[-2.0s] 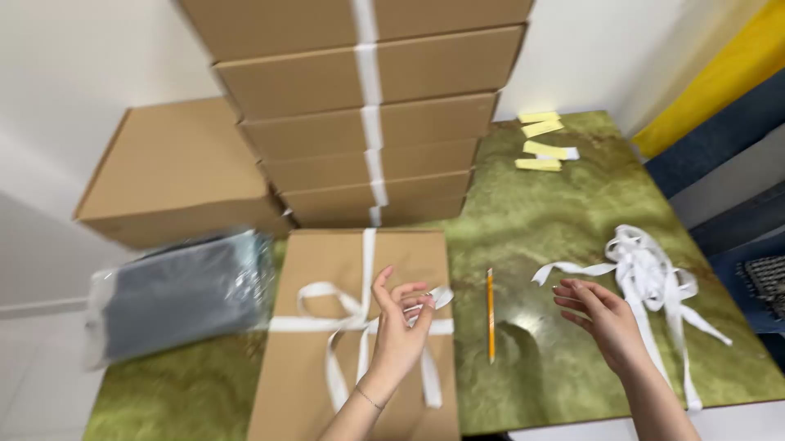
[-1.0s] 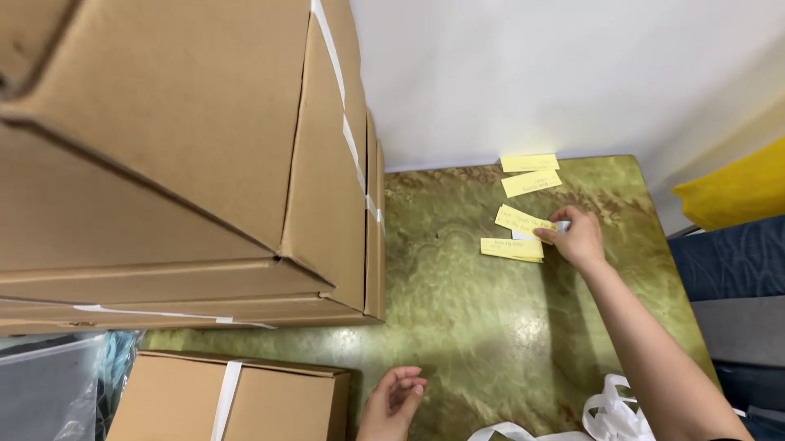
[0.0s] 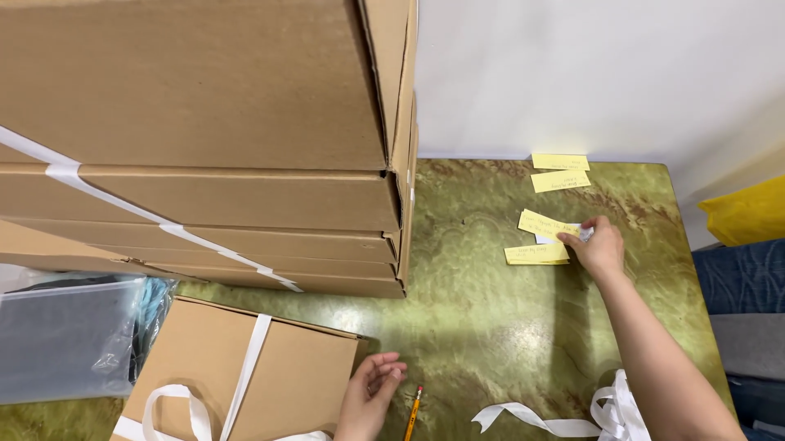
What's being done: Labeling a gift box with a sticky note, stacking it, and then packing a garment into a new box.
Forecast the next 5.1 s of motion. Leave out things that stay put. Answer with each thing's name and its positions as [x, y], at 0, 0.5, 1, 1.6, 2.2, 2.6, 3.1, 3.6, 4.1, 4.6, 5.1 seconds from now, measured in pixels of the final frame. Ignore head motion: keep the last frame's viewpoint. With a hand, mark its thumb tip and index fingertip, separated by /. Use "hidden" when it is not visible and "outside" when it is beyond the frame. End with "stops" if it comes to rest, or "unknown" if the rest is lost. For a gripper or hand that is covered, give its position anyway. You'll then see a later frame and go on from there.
yellow sticky note: [548, 227] [549, 226] [547, 228] [500, 353] outside outside outside outside outside outside outside
left hand: [397, 373]/[397, 359] [368, 326]/[370, 313] [336, 319]/[337, 306] [373, 372]/[374, 352] outside outside outside outside outside outside outside
right hand: [559, 232]/[585, 227] [558, 234]/[581, 230] [560, 233]/[579, 237] [532, 358]/[529, 349] outside outside outside outside outside outside outside

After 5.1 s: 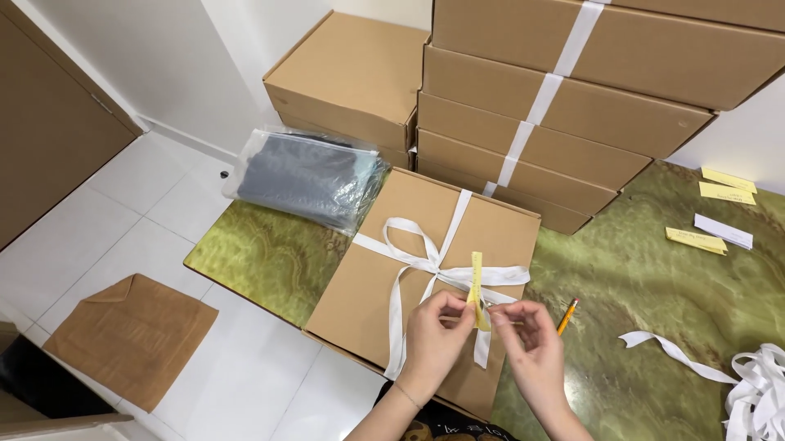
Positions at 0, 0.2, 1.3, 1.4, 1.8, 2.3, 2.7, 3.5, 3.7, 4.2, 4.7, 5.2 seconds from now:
yellow sticky note: [477, 294] [480, 309] [458, 352] [459, 357] [456, 361] [463, 351] [467, 347] [446, 347] [445, 348] [448, 340] stops
left hand: [473, 308]/[468, 317] [476, 323]/[471, 330] [435, 351]/[430, 358] [443, 355]/[434, 343] [461, 329]/[462, 333] [449, 323]/[449, 324] [431, 387]/[453, 360] [416, 367]/[425, 357] [411, 361]/[418, 359] [418, 355]/[417, 353] [425, 347]/[417, 348] [423, 346]/[418, 352]
right hand: [495, 319]/[506, 314] [487, 315]/[486, 315] [481, 338]/[479, 343] [475, 345]/[477, 355] [457, 330]/[468, 342] [490, 335]/[498, 321] [496, 338]/[497, 338] [474, 360]/[467, 349] [482, 358]/[468, 351] [474, 355]/[473, 345] [476, 343]/[485, 350] [474, 338]/[484, 351]

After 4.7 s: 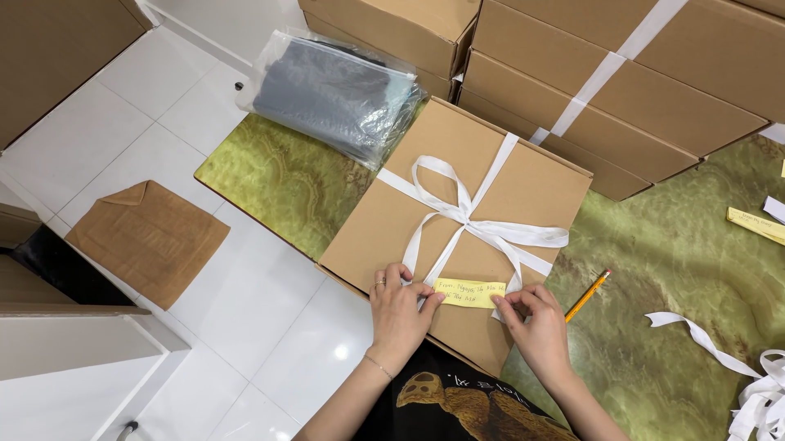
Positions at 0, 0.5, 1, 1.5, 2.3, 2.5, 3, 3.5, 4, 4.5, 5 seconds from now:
left hand: [442, 295]/[433, 295] [440, 294]/[434, 299] [439, 297]/[434, 302] [437, 295]/[432, 302] [437, 293]/[431, 300] [438, 293]/[432, 301] [443, 296]/[427, 283] [462, 337]/[482, 307] [479, 346]/[477, 302] [463, 349]/[451, 299] [464, 348]/[460, 306]
right hand: [496, 299]/[504, 307] [494, 294]/[502, 308] [493, 297]/[501, 307] [496, 299]/[501, 309] [496, 301]/[501, 313] [495, 302]/[502, 313] [499, 304]/[528, 316] [501, 302]/[529, 310] [470, 340]/[469, 304] [484, 334]/[501, 298] [469, 337]/[469, 305]

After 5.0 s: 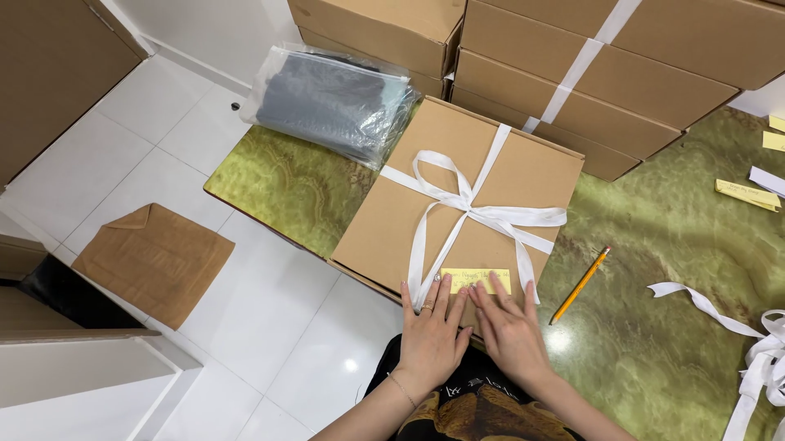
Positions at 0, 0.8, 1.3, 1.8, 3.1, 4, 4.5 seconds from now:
orange pencil: [579, 285] [579, 285] [582, 293] [539, 289] [528, 291] stops
left hand: [473, 328]/[466, 288] [463, 322]/[463, 290] [451, 294]/[452, 277] [462, 298]/[450, 280] [459, 295]/[444, 277] stops
right hand: [477, 317]/[475, 286] [599, 282]/[612, 288] [572, 303]/[571, 313] [497, 259]/[493, 265] [478, 267]/[487, 287] [481, 265]/[490, 288] [487, 265]/[494, 289]

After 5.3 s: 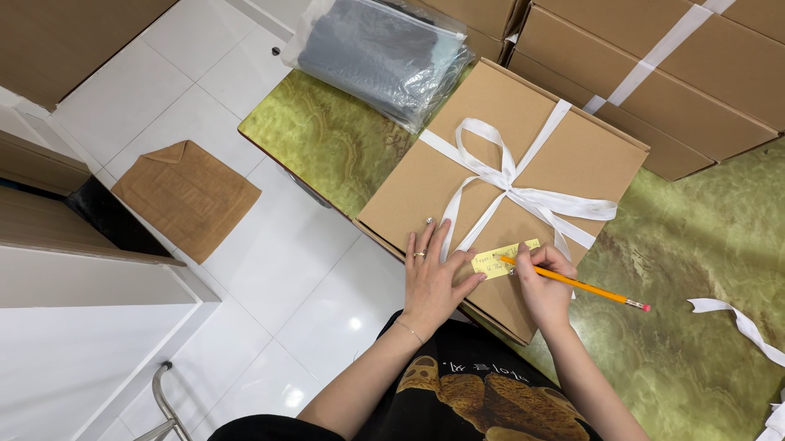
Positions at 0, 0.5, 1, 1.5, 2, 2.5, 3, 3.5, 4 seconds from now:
orange pencil: [573, 282] [574, 284] [578, 284] [580, 286] [581, 286] [581, 287] [583, 288] [580, 287] [590, 285]
right hand: [524, 247]/[527, 271] [526, 247]/[527, 271] [533, 249]/[534, 272] [535, 249]/[536, 273] [536, 250]/[539, 275] [539, 249]/[538, 273] [541, 251]/[540, 274] [540, 245]/[538, 269] [545, 243]/[545, 266]

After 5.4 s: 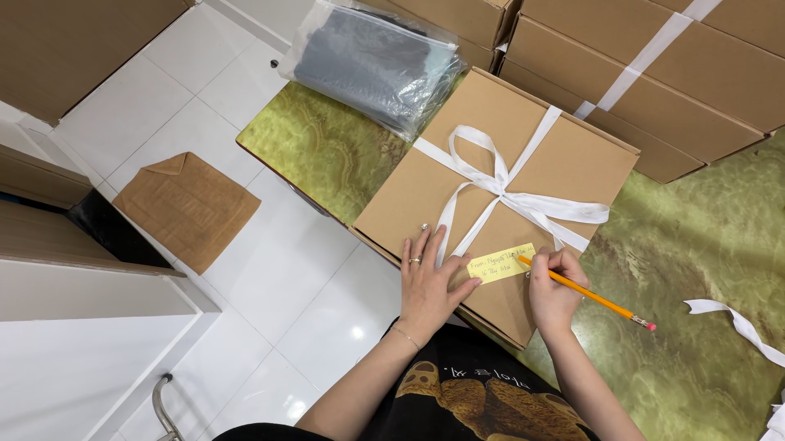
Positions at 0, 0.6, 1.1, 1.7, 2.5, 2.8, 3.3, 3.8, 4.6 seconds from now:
orange pencil: [585, 292] [590, 295] [588, 294] [590, 296] [591, 297] [592, 299] [592, 301] [592, 301] [559, 304]
right hand: [545, 252]/[544, 277] [553, 249]/[550, 273] [551, 250]/[549, 273] [557, 251]/[553, 274] [562, 248]/[557, 272] [564, 250]/[557, 274] [564, 252]/[558, 276] [566, 252]/[559, 275] [504, 261]/[503, 284]

